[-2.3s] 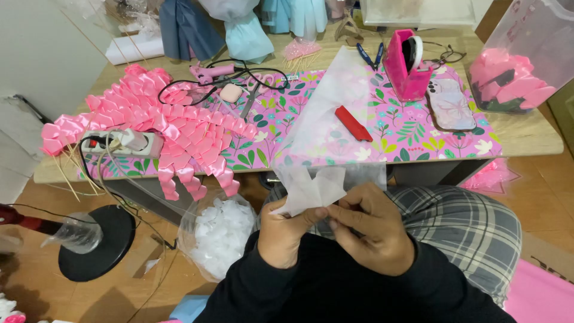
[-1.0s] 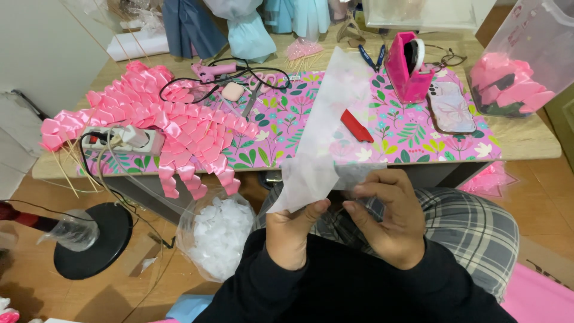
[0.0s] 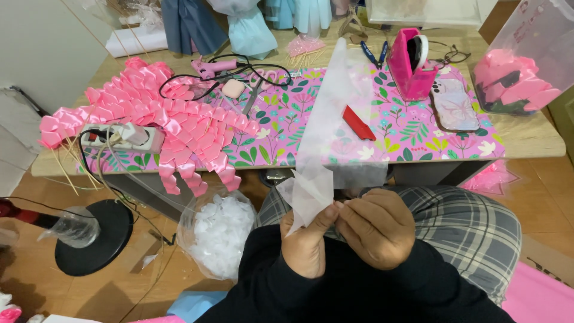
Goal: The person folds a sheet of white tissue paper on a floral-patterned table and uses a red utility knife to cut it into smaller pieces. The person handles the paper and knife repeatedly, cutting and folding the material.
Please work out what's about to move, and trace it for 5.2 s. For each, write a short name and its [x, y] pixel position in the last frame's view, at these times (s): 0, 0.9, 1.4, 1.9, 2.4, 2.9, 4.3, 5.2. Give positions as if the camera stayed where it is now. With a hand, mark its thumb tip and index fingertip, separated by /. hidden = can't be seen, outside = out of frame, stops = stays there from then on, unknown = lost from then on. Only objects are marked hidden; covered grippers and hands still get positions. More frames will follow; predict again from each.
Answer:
small folded white tissue piece: [308, 196] [315, 198] [310, 193] [313, 191] [324, 197] [299, 180] [301, 167] [308, 166]
pink tape dispenser: [411, 66] [411, 66] [411, 66] [411, 66] [411, 66] [411, 66] [400, 59] [407, 66]
left hand: [334, 207]/[328, 196] [341, 215]/[337, 206] [335, 211]/[331, 206] [335, 206]/[332, 200] [347, 217]/[340, 210] [317, 192]/[309, 185] [318, 180]/[312, 172] [323, 176]/[319, 169]
right hand: [335, 213]/[340, 206] [340, 210]/[346, 210] [340, 210]/[341, 207] [338, 212]/[344, 208] [349, 213]/[348, 213] [408, 87]/[410, 78] [432, 69]/[437, 70] [436, 73]/[441, 74]

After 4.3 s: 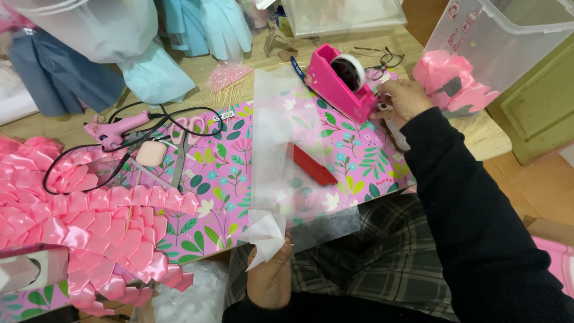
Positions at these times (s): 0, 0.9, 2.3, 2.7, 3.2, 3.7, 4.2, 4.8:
small folded white tissue piece: [265, 235] [273, 233] [267, 232] [271, 232] [263, 242] [292, 272] [297, 302] outside
pink tape dispenser: [342, 83] [351, 89] [352, 80] [352, 80] [353, 83] [355, 96] stops
left hand: [288, 247]/[279, 236] [293, 243]/[285, 230] [288, 243]/[274, 223] [291, 241]/[273, 218] [285, 251]/[268, 225] [315, 281]/[312, 252] [318, 307]/[314, 291] outside
right hand: [377, 88]/[383, 90] [382, 93]/[387, 93] [373, 102]/[376, 102] [373, 103]/[375, 103] [355, 108]/[359, 117] [328, 297]/[327, 292] outside outside

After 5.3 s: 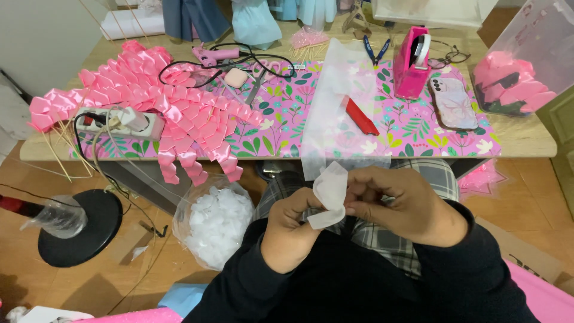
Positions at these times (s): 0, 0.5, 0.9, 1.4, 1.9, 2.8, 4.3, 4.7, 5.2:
small folded white tissue piece: [330, 195] [337, 209] [350, 211] [357, 206] [343, 190] [348, 177] [349, 189] [344, 188] [342, 193]
left hand: [338, 213]/[332, 212] [335, 212]/[327, 215] [344, 221]/[332, 217] [346, 210]/[340, 208] [338, 206]/[338, 210] [340, 202]/[339, 198] [348, 206]/[347, 202] [342, 206]/[341, 206] [349, 210]/[348, 199]
right hand: [347, 210]/[337, 190] [348, 210]/[345, 207] [346, 213]/[347, 212] [350, 208]/[353, 202] [347, 206]/[360, 211] [352, 198]/[356, 204] [357, 207]/[357, 203] [357, 211]/[355, 210] [357, 210]/[372, 184]

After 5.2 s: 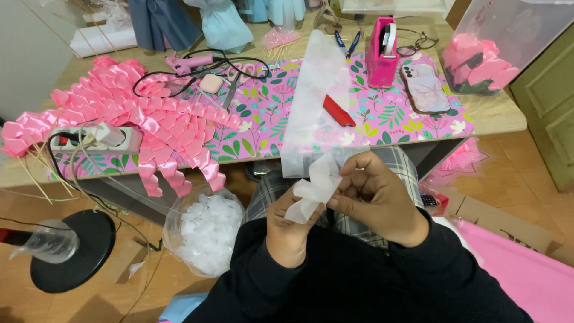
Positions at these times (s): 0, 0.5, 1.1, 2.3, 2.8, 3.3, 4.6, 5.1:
small folded white tissue piece: [317, 187] [334, 175] [334, 197] [227, 201] [193, 233] [207, 231] hidden hidden
left hand: [324, 203]/[323, 193] [319, 193]/[318, 191] [318, 198]/[321, 200] [202, 221]/[206, 216] [182, 257]/[176, 252] [197, 240]/[193, 232] [213, 241]/[206, 230] [229, 223]/[216, 217]
right hand: [332, 202]/[344, 175] [331, 195]/[349, 167] [327, 201]/[356, 135] [233, 215]/[233, 170] [207, 233]/[197, 203] [231, 221]/[216, 211] [277, 203]/[265, 199] [344, 148]/[339, 145]

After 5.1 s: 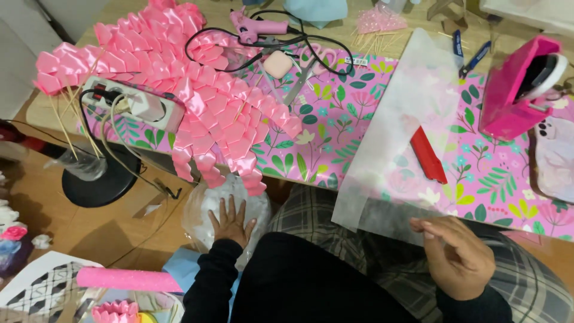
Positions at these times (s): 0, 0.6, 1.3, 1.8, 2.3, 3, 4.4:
large white tissue sheet: [401, 146] [401, 146] [410, 134] [383, 146] [402, 130] [394, 123] [395, 121]
red utility knife: [427, 154] [427, 154] [433, 150] [430, 138] [433, 136] [445, 140] [467, 134]
left hand: [250, 215]/[239, 202] [233, 207]/[242, 210] [424, 208]/[427, 182] [358, 146]/[349, 122] [399, 158]/[406, 130] [368, 192]/[350, 148] [340, 192]/[348, 165]

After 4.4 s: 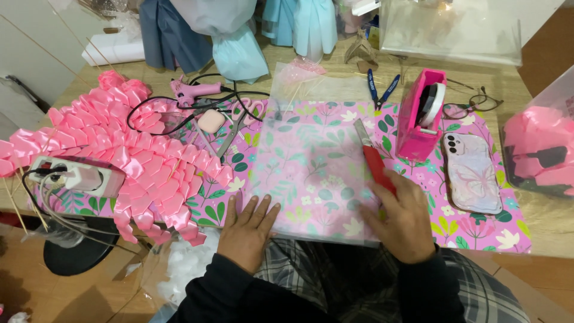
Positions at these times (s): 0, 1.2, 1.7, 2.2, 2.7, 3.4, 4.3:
large white tissue sheet: [318, 157] [322, 188] [327, 193] [326, 179] [315, 181] [326, 180] [316, 189]
left hand: [275, 231]/[278, 205] [277, 275]/[279, 220] [279, 231]/[268, 182] [271, 199]/[263, 172] [267, 194]/[264, 169] [299, 185]/[299, 171] [294, 153]/[290, 154]
right hand: [360, 209]/[371, 186] [368, 216]/[361, 214] [357, 193]/[363, 189] [349, 182]/[356, 155] [310, 220]/[320, 186] stops

